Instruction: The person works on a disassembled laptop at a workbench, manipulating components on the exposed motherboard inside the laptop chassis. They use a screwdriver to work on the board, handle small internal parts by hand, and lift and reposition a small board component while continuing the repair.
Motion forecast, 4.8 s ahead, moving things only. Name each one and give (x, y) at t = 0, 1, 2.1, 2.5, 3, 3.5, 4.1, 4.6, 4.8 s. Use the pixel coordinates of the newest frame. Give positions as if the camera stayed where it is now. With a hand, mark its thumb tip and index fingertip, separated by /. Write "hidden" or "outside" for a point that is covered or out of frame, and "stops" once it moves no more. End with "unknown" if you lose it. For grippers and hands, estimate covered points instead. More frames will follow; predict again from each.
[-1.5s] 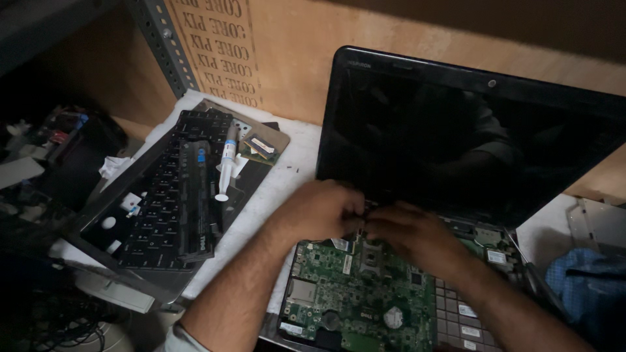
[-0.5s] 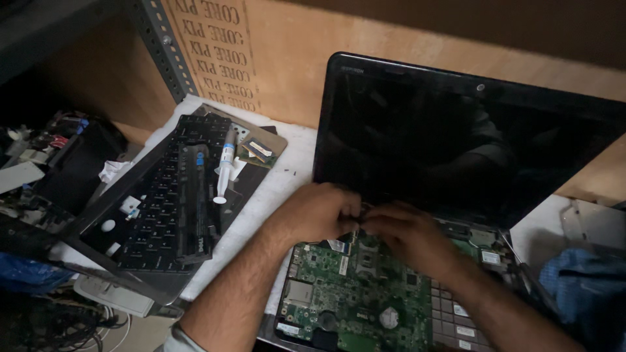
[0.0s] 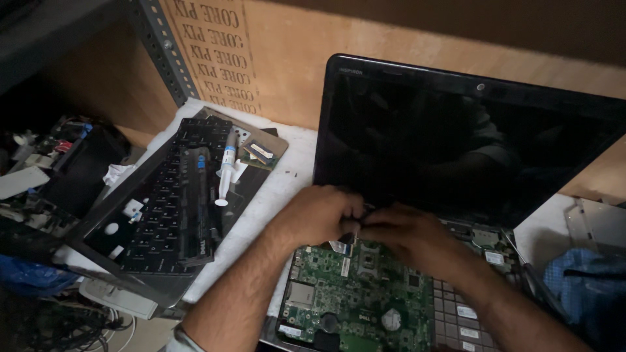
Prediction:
screwdriver with dark green handle: (528, 276) (528, 276) hidden hidden (569, 254) (585, 292) (533, 250) (407, 209) (403, 213)
left hand: (357, 227)/(356, 217) (345, 217)/(348, 213) (344, 223)/(355, 219) (346, 223)/(354, 219) (348, 223)/(353, 219) (347, 223)/(352, 219) (343, 220)/(354, 217) stops
right hand: (386, 245)/(359, 232) (400, 262)/(352, 237) (538, 275)/(535, 257) (537, 285)/(543, 269) (570, 257)/(572, 243) (596, 313)/(559, 277) (537, 254)/(553, 210) (411, 216)/(405, 176) (414, 220)/(410, 183)

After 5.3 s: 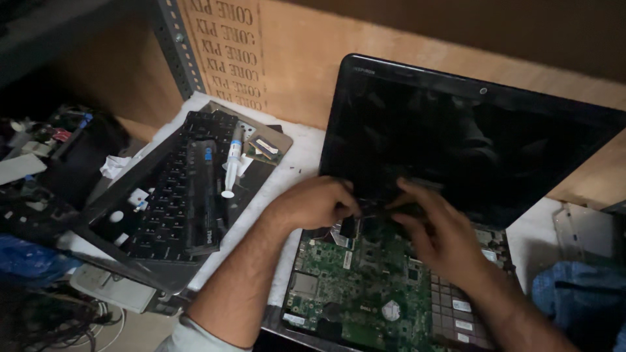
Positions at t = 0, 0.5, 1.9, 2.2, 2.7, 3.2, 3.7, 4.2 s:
screwdriver with dark green handle: (403, 209) (383, 197) (377, 192) (375, 194) (371, 193) (368, 197) (370, 196) (453, 205)
left hand: (345, 215)/(358, 214) (340, 215)/(356, 215) (369, 208)/(377, 182) (374, 213)/(373, 185) (351, 208)/(367, 195) (355, 201)/(362, 191) (349, 204)/(358, 191) (353, 208)/(363, 201)
right hand: (407, 219)/(401, 179) (379, 210)/(377, 164) (370, 206)/(381, 175) (372, 211)/(375, 177) (367, 208)/(374, 172) (360, 210)/(368, 172) (358, 203)/(379, 163) (450, 232)/(449, 180)

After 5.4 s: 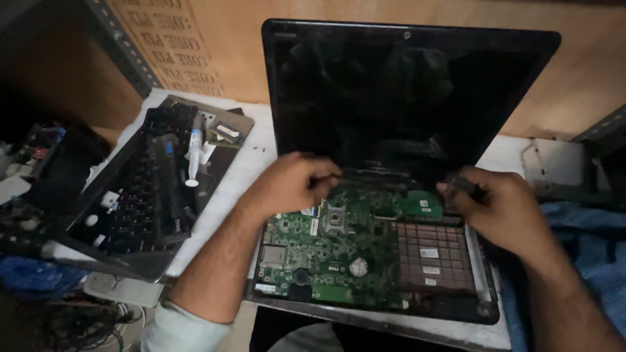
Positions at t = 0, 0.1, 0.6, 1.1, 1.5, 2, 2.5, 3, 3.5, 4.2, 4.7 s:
screwdriver with dark green handle: (464, 186) (466, 189) (420, 293) (412, 310) (429, 222) (425, 228) (422, 228) (441, 207) (425, 226) (422, 230) (434, 205)
left hand: (334, 183)/(339, 174) (337, 191)/(344, 178) (339, 193)/(345, 181) (342, 191)/(347, 183) (338, 178)/(338, 173) (286, 171)/(266, 171) (287, 172)/(274, 172) (289, 172)/(272, 174) (287, 172)/(270, 170) (284, 177)/(273, 171) (289, 175)/(272, 171)
right hand: (445, 190)/(443, 190) (442, 192)/(443, 196) (423, 308)/(412, 295) (423, 318)/(411, 304) (434, 229)/(414, 207) (426, 239)/(406, 217) (426, 242)/(410, 206) (430, 222)/(418, 212) (421, 241)/(407, 205) (427, 245)/(409, 214) (427, 216)/(430, 218)

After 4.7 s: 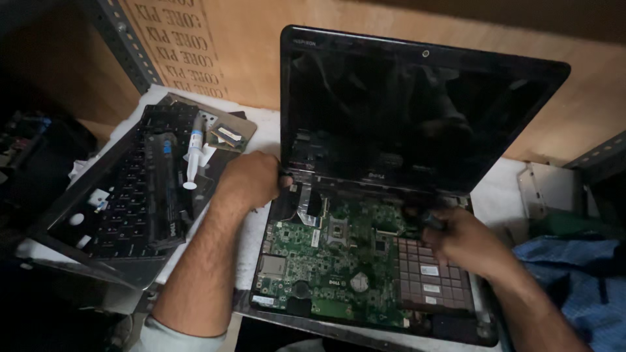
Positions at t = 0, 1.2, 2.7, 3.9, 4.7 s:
screwdriver with dark green handle: (430, 221) (421, 239) (416, 237) (427, 209) (438, 208)
left hand: (288, 182)/(271, 178) (288, 182)/(270, 178) (286, 183)/(270, 181) (227, 202)/(230, 202) (235, 192)/(229, 191)
right hand: (424, 232)/(425, 233) (418, 252)/(407, 227) (416, 251)/(408, 235) (424, 215)/(411, 183) (429, 216)/(421, 189)

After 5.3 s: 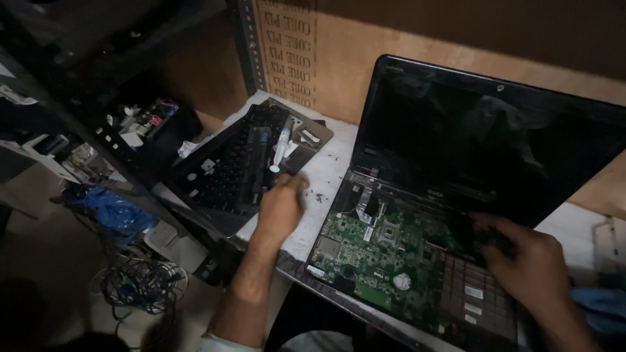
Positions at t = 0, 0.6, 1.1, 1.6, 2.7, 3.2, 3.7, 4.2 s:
screwdriver with dark green handle: (492, 238) (487, 240) (564, 260) (529, 229) (501, 229) (545, 214) (515, 214) (489, 213)
left hand: (296, 192)/(306, 184) (302, 194)/(304, 186) (347, 180)/(346, 186) (429, 209)/(437, 204) (420, 193)/(425, 192) (420, 205)/(425, 196) (415, 251)/(425, 241) (416, 252)/(422, 243)
right hand: (483, 244)/(478, 217) (480, 247)/(478, 222) (543, 222)/(535, 204) (516, 228)/(539, 222) (494, 231)/(503, 220) (545, 213)/(604, 192) (508, 222)/(567, 187) (487, 224)/(517, 186)

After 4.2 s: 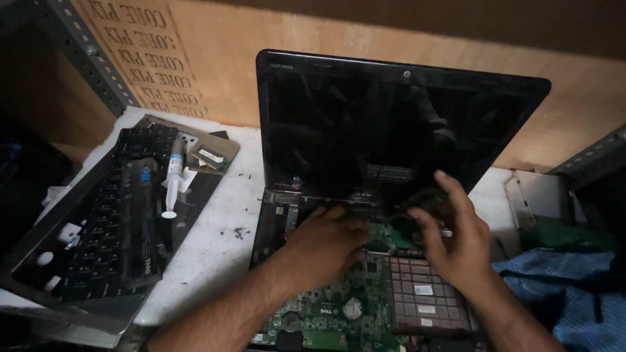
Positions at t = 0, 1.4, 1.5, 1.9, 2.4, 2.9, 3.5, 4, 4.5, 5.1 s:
screwdriver with dark green handle: (421, 203) (405, 193) (405, 193) (397, 190) (407, 188) (402, 191) (396, 191) (394, 190) (395, 190) (400, 189)
left hand: (359, 260)/(364, 247) (359, 257)/(362, 247) (358, 254)/(362, 244) (367, 228)/(370, 209) (394, 209)/(399, 164) (397, 214)/(403, 165) (398, 213)/(403, 179) (398, 207)/(404, 180) (392, 208)/(399, 179) (396, 215)/(401, 186)
right hand: (420, 213)/(441, 171) (399, 216)/(414, 169) (396, 211)/(410, 163) (392, 205)/(398, 159) (408, 195)/(412, 160) (406, 205)/(405, 169) (396, 205)/(400, 171) (396, 207)/(402, 169) (396, 207)/(403, 171) (394, 204)/(414, 170)

